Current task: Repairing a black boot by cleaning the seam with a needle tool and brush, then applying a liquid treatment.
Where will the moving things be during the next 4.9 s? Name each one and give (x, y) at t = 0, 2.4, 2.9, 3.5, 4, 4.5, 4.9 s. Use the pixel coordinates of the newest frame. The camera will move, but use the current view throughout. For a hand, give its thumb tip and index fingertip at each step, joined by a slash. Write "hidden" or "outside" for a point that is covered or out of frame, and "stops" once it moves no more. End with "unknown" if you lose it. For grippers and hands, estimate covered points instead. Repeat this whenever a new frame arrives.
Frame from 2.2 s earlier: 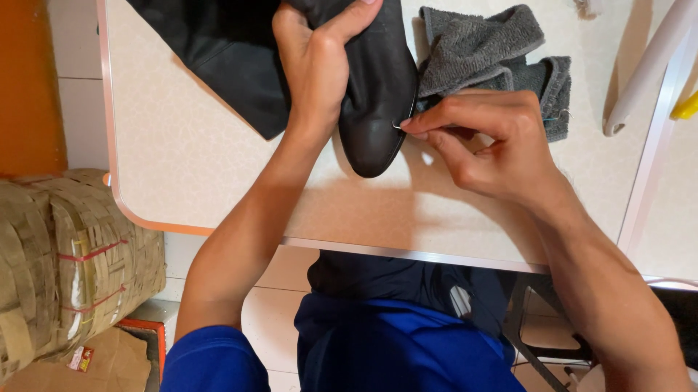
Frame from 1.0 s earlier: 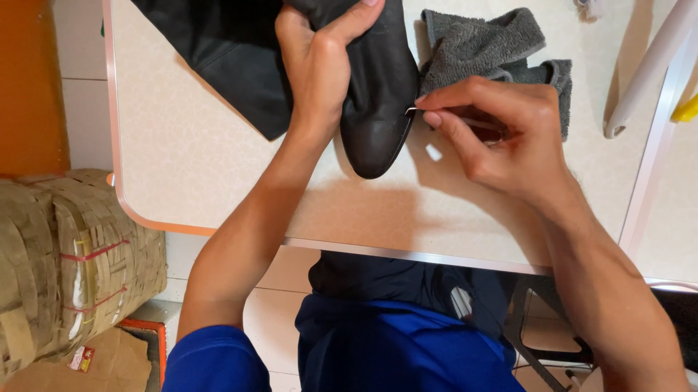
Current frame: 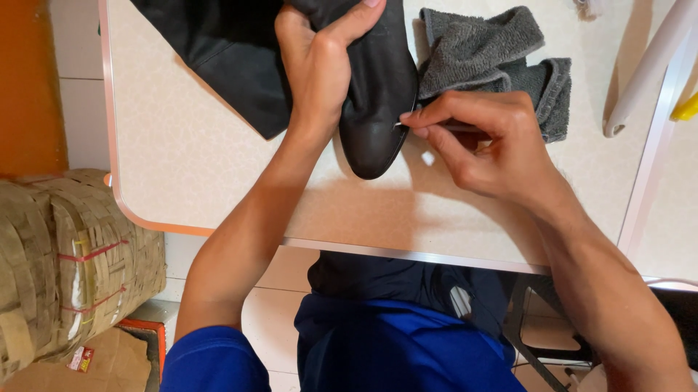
black leather boot: (329, 22) outside outside outside outside stops
thin hooked metal pick: (464, 128) hidden (479, 196) hidden hidden hidden (557, 83)
white pump bottle: hidden (697, 174) (438, 183) (655, 129) outside outside outside
right hand: (419, 120)/(408, 129) (678, 147)/outside (417, 186)/(403, 131) (620, 110)/(696, 62) outside outside (562, 59)/outside

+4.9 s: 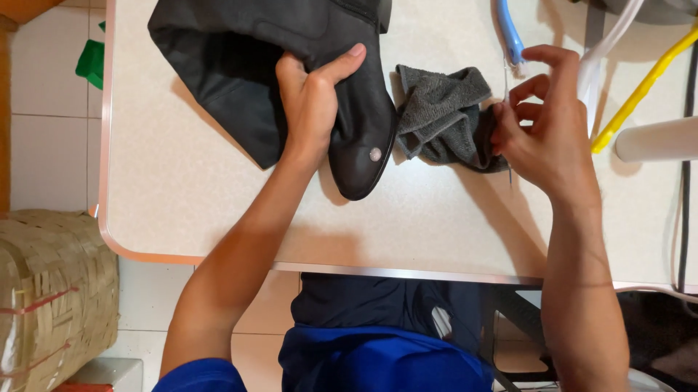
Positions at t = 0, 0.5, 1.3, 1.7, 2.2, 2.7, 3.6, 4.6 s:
thin hooked metal pick: (507, 120) (472, 152) stops
blue long-handled brush: (506, 22) (513, 52) (479, 93) (472, 104) (489, 86) (482, 93) (481, 101) (476, 104)
left hand: (361, 48)/(349, 39) (364, 46)/(353, 36) (365, 46)/(355, 32) (368, 47)/(360, 33) (368, 45)/(362, 33) (368, 46)/(361, 34) (370, 48)/(364, 31) (367, 50)/(359, 35)
right hand: (505, 105)/(525, 62) outside/(521, 8) (448, 121)/(435, 93) (449, 123)/(436, 96) (459, 113)/(449, 83) (447, 113)/(435, 89) stops

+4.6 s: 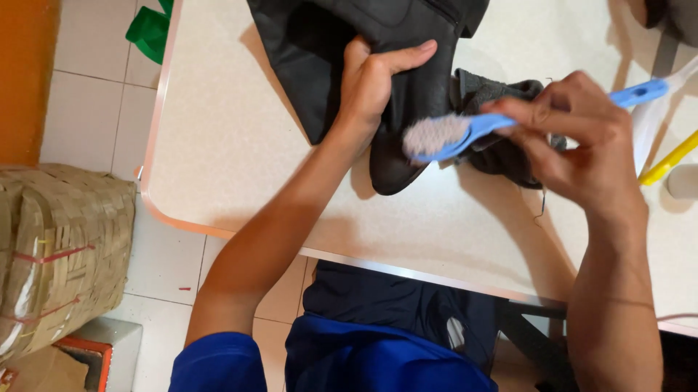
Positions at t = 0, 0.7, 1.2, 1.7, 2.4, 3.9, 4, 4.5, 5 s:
black leather boot: (380, 35) (383, 34) (380, 32) (385, 34) (392, 50) (399, 59) (401, 58) (396, 54) (401, 58)
thin hooked metal pick: (544, 196) (544, 196) (544, 196) (544, 196) (552, 144) (571, 173) stops
blue long-handled brush: (540, 117) (530, 129) outside (603, 13) (595, 39) stops
gray terry cloth: (502, 142) (502, 142) (502, 142) (502, 142) (502, 142) (507, 124) (502, 119) (506, 116) (497, 119)
left hand: (435, 48)/(425, 32) (439, 46)/(431, 32) (436, 42)/(423, 27) (438, 44)/(429, 31) (442, 55)/(421, 39) (451, 63)/(446, 58) stops
right hand: (501, 124)/(498, 101) (496, 127)/(496, 102) (671, 23)/outside (583, 12)/(586, 8) (535, 175)/(571, 167) (449, 167)/(432, 173) (464, 150)/(443, 158) (461, 160)/(461, 155) (448, 161)/(452, 160)

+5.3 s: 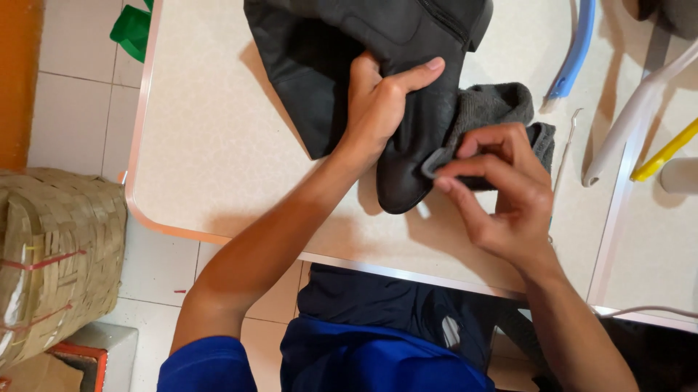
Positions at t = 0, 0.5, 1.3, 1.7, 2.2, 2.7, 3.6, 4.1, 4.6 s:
left hand: (443, 60)/(437, 52) (442, 61)/(435, 53) (446, 63)/(439, 51) (446, 64)/(439, 51) (448, 67)/(443, 58) (449, 69)/(443, 56) stops
right hand: (439, 172)/(440, 171) (458, 155)/(455, 159) (432, 171)/(432, 171) (432, 167)/(425, 167) (429, 173)/(427, 173) (435, 173)/(428, 178) (440, 176)/(438, 177) (438, 174)/(436, 172) (431, 173)/(428, 173)

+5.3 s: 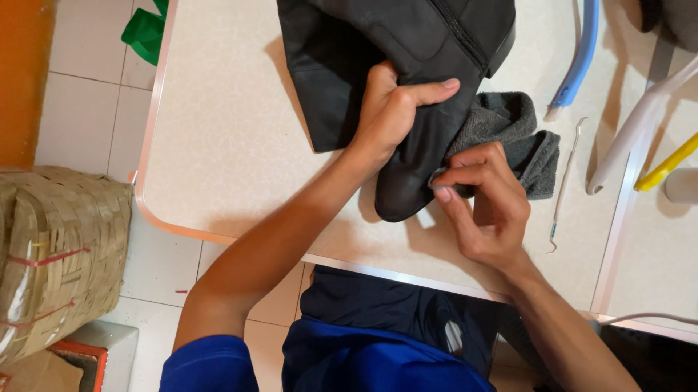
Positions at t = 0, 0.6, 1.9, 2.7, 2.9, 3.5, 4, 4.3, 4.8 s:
left hand: (460, 82)/(454, 71) (463, 82)/(459, 71) (461, 84)/(457, 68) (459, 85)/(453, 68) (457, 83)/(454, 65) (450, 82)/(435, 69) (453, 80)/(442, 67) (456, 80)/(440, 63) (458, 80)/(452, 63)
right hand: (438, 188)/(436, 184) (428, 189)/(425, 190) (427, 184)/(426, 182) (428, 187)/(426, 186) (433, 192)/(430, 191) (418, 193)/(420, 194) (428, 184)/(428, 187) (461, 171)/(459, 173) (485, 173)/(487, 172)

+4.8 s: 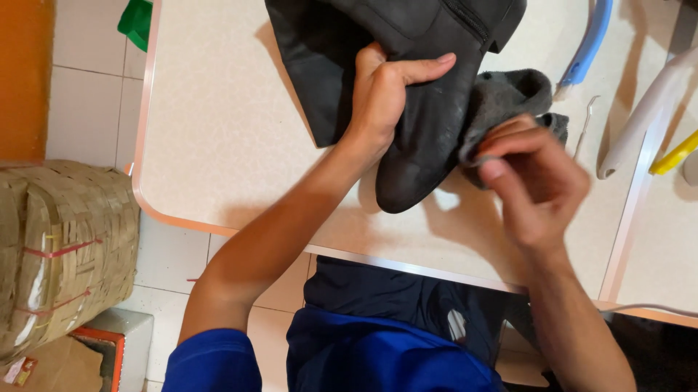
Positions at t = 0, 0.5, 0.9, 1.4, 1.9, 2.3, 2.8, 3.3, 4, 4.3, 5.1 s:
black leather boot: (395, 41) (395, 41) (403, 44) (398, 57) stops
thin hooked metal pick: (579, 150) (579, 150) (579, 150) (617, 143) (514, 166) (517, 164) (514, 166) (511, 164) (518, 168) (514, 166) (521, 156)
left hand: (456, 60)/(449, 42) (454, 55)/(442, 40) (453, 49)/(439, 42) (450, 50)/(444, 48) (455, 50)/(449, 54) stops
right hand: (484, 159)/(486, 158) (651, 129)/(664, 114) (603, 141)/(602, 135) (607, 159)/(609, 115) (475, 159)/(456, 165) (478, 157)/(457, 159) (478, 159)/(453, 165) (478, 160)/(451, 162) (482, 160)/(457, 165) (483, 159)/(454, 166) (500, 158)/(454, 169)

